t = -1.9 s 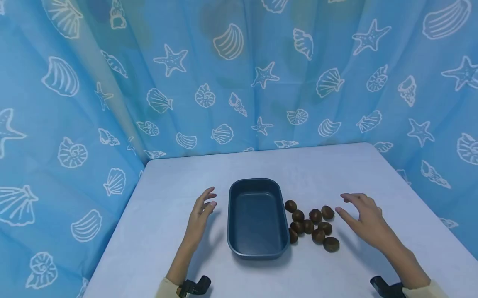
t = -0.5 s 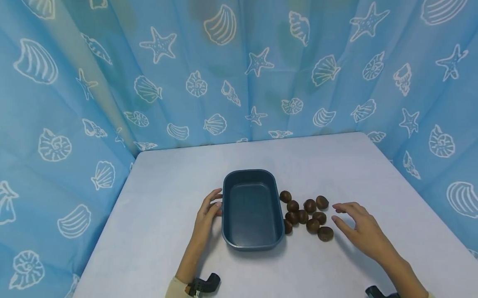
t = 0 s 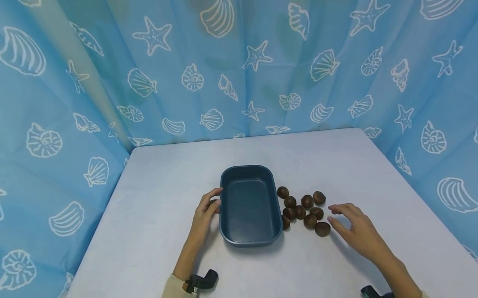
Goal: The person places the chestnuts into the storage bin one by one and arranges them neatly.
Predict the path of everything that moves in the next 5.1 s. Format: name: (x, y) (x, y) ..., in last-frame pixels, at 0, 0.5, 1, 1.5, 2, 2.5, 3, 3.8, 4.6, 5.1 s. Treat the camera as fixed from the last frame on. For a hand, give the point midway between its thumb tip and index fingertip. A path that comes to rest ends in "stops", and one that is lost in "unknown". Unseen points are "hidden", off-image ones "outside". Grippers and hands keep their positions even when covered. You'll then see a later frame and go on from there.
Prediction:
brown chestnut: (323, 229) (323, 229) (322, 229) (325, 232) (322, 223) (307, 211) (291, 200) (274, 188) (253, 180) (242, 176)
right hand: (328, 211) (323, 219) (322, 225) (323, 230) (322, 222) (305, 210) (291, 198) (273, 188) (254, 181) (244, 177)

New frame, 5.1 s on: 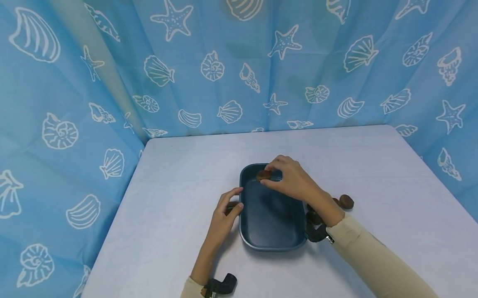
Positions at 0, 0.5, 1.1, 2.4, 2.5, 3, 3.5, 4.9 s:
brown chestnut: (264, 175) (258, 175) (254, 182) stops
right hand: (266, 177) (261, 175) (258, 182) (287, 189) (294, 190) (322, 197) (338, 199) (348, 202)

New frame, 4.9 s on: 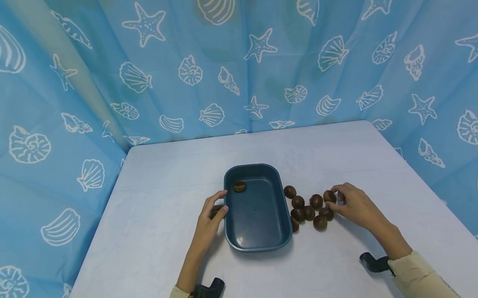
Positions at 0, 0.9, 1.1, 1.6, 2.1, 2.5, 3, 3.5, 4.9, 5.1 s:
brown chestnut: (329, 197) (316, 191) (310, 190) (292, 188) (277, 185) (267, 184) (258, 181) (253, 176) (252, 182) (249, 178)
right hand: (329, 197) (317, 192) (310, 191) (293, 189) (278, 187) (269, 186) (260, 182) (255, 178) (253, 182) (251, 181)

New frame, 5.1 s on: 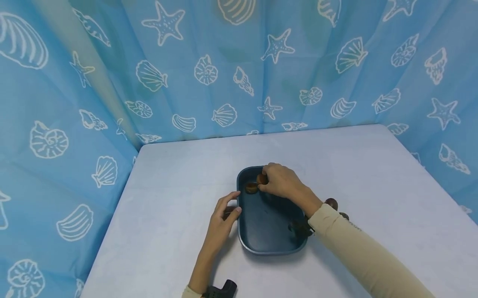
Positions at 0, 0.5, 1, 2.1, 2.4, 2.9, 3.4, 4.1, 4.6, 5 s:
brown chestnut: (336, 227) (336, 227) (336, 227) (336, 227) (336, 227) (336, 227) (337, 226) (322, 210) (298, 200) (284, 195)
right hand: (264, 183) (264, 184) (276, 177) (324, 198) (332, 213) (338, 224) (337, 226) (320, 209) (300, 200) (286, 195)

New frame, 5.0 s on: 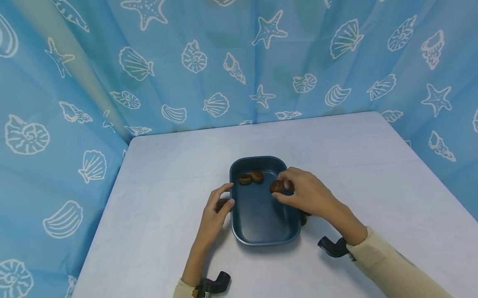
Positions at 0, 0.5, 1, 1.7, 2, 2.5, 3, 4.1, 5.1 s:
brown chestnut: (277, 187) (264, 180) (253, 175) (245, 180) (245, 185) (243, 186) (245, 190) stops
right hand: (278, 187) (266, 181) (255, 176) (247, 181) (246, 186) (242, 187) (248, 177) (318, 197) (337, 208)

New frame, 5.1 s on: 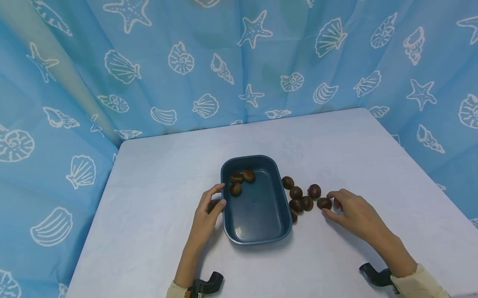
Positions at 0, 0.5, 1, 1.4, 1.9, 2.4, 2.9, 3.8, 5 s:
brown chestnut: (324, 204) (323, 204) (325, 200) (314, 191) (288, 182) (265, 177) (254, 175) (244, 177) (250, 187)
right hand: (326, 204) (326, 205) (325, 201) (316, 194) (289, 184) (268, 178) (258, 177) (248, 178) (253, 188)

